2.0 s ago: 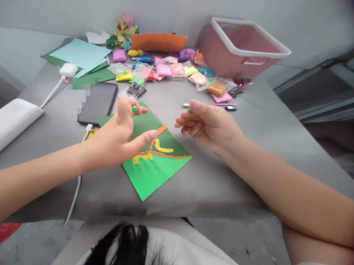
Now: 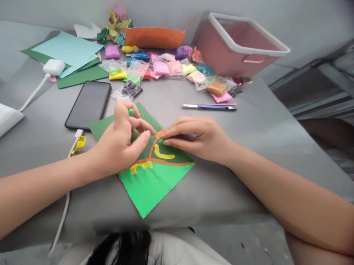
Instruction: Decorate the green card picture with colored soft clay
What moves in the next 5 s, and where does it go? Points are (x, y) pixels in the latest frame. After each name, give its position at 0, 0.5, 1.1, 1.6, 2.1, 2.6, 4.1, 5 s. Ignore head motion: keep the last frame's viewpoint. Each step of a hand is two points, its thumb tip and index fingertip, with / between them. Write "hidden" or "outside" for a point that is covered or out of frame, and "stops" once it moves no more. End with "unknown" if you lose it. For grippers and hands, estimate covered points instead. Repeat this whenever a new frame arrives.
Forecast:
green clay strip: (161, 141) (159, 142) (158, 140) (161, 137) (164, 134) (165, 133) (163, 142) (165, 140)
small green clay lump: (131, 112) (139, 120) (151, 139) (152, 140) hidden hidden (152, 135) (152, 135)
left hand: (150, 136)/(144, 125) (143, 142)/(143, 129) (143, 146)/(151, 145) (144, 145)/(151, 146) (147, 148)/(158, 145) (145, 148)/(158, 142) stops
right hand: (165, 142)/(160, 141) (162, 142)/(156, 140) (164, 139)/(157, 140) (167, 134)/(159, 135) (169, 133)/(162, 127) (172, 130)/(165, 122) (184, 148)/(172, 147) (180, 153)/(166, 151)

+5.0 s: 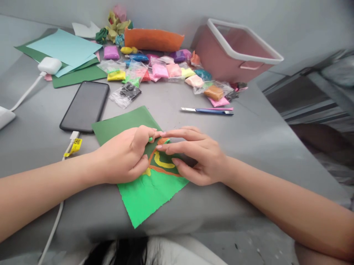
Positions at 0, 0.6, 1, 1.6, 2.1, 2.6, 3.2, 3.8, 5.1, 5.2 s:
green picture card: (142, 161) (142, 161) (142, 161) (142, 161) (142, 161) (132, 153) stops
green clay strip: (164, 144) (163, 146) (162, 147) (163, 146) (163, 147) (154, 152) stops
small green clay lump: (150, 139) (151, 139) (151, 140) (151, 140) (151, 139) (146, 128) stops
left hand: (146, 153)/(157, 143) (146, 153)/(156, 143) (146, 153)/(156, 144) (146, 153)/(157, 144) (146, 153)/(158, 141) (139, 150)/(148, 141) stops
right hand: (177, 158)/(165, 156) (180, 153)/(167, 153) (181, 156)/(166, 154) (180, 157)/(163, 156) (182, 156)/(166, 157) (191, 154)/(174, 149) (188, 161)/(164, 154) (190, 168)/(163, 158) (189, 172)/(159, 159) (189, 173)/(159, 160)

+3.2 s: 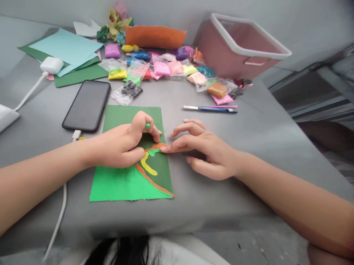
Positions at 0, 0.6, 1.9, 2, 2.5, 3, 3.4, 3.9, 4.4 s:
green clay strip: (155, 152) (156, 152) (155, 154) (155, 153) (157, 154) (157, 159) (153, 156) (156, 156) (159, 153)
right hand: (190, 159)/(166, 152) (192, 166)/(164, 157) (191, 171)/(161, 157) (191, 172)/(161, 158) (193, 177)/(162, 163) (188, 172)/(159, 155) (188, 174)/(158, 159) (187, 173)/(159, 164) (196, 148)/(185, 141)

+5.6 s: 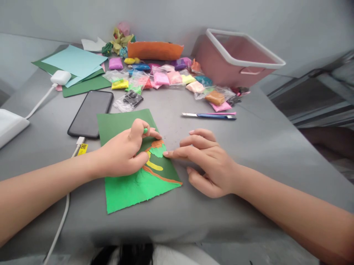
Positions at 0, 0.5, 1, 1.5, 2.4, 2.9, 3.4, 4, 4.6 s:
small green clay lump: (145, 131) (145, 132) (143, 126) (143, 127) (175, 137) (179, 139) hidden hidden hidden
left hand: (144, 153)/(147, 141) (144, 154)/(146, 142) (142, 152)/(145, 139) (147, 148)/(146, 139) (161, 137)/(157, 133) (150, 149)/(154, 150) (148, 163)/(151, 166) (146, 162)/(152, 163) (143, 143)/(147, 143)
right hand: (191, 168)/(170, 158) (190, 168)/(168, 159) (182, 175)/(157, 157) (183, 172)/(165, 164) (172, 142)/(168, 148) (177, 139)/(172, 144) (181, 153)/(171, 156) (176, 147)/(167, 148) (177, 140)/(170, 142)

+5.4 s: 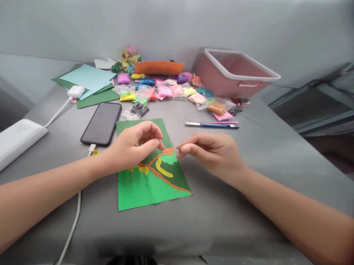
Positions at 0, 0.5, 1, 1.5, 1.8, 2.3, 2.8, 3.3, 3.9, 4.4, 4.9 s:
small green clay lump: hidden hidden (175, 145) (185, 140) (196, 137) (187, 143) (178, 150) (180, 154) (166, 155) (163, 157) (162, 163)
left hand: (162, 144)/(160, 141) (178, 162)/(164, 143) (173, 143)/(159, 138) (163, 128)/(154, 133) (164, 129)/(153, 134) (165, 132)/(154, 136) (162, 131)/(154, 135) (162, 132)/(154, 136) (167, 133)/(156, 137) stops
right hand: (176, 145)/(176, 148) (173, 154)/(166, 153) (181, 145)/(171, 148) (183, 143)/(181, 140) (195, 133)/(191, 145) (182, 148)/(187, 157) (179, 156)/(180, 153) (177, 157)/(179, 159) (176, 156)/(165, 156) (167, 164)/(165, 166) (174, 159)/(162, 161)

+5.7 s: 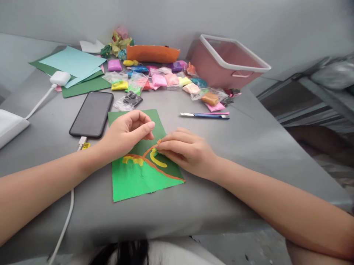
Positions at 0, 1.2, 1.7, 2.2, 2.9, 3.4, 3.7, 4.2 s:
left hand: (163, 125)/(151, 129) (153, 121)/(152, 132) (154, 122)/(152, 133) (153, 121)/(152, 130) (155, 122)/(152, 130) stops
right hand: (162, 150)/(158, 151) (169, 153)/(158, 153) (169, 156)/(158, 156) (172, 159)/(163, 160) (177, 160)/(167, 161) (174, 161)/(160, 158) (173, 159)/(160, 156) (169, 163)/(156, 158)

